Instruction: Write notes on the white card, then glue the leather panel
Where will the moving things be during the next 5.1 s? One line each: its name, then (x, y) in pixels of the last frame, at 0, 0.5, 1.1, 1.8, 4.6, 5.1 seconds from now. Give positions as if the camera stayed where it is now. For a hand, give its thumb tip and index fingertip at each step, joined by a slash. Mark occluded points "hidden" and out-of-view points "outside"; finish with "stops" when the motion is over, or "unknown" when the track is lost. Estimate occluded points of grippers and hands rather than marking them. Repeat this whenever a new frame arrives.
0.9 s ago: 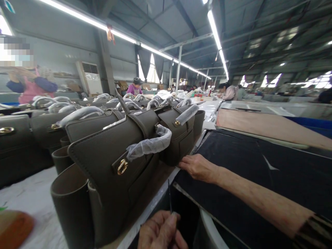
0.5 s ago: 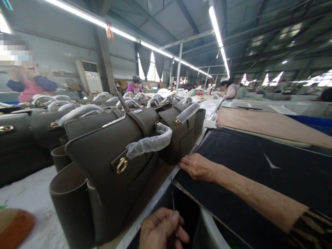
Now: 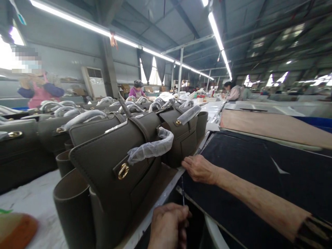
thin pen: (183, 192) (181, 169) hidden hidden hidden hidden
amber glue bottle with green nozzle: (17, 231) (17, 231) (17, 231) (17, 231) outside outside
left hand: (186, 207)/(191, 217) (188, 176)/(191, 179) (181, 173)/(181, 166) (195, 191)/(198, 171) unknown
right hand: (187, 167)/(185, 169) (188, 163)/(186, 165) (188, 163)/(186, 165) (187, 161)/(186, 164) outside/(21, 206) outside

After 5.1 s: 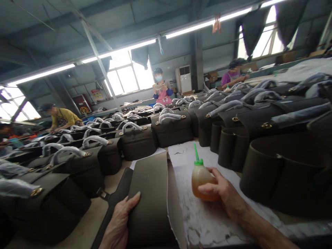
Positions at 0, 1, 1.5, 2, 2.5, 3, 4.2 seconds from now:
amber glue bottle with green nozzle: (204, 183) (214, 178) (208, 170) (202, 169) (200, 169) (205, 181) (209, 189)
olive leather bag panel: (149, 201) (151, 196) (151, 195) stops
right hand: (201, 181)/(200, 168) (208, 166)/(212, 168) (201, 166)/(207, 158) (197, 170)/(200, 157) (196, 171)/(197, 159) (202, 184)/(200, 170) (206, 190)/(202, 176)

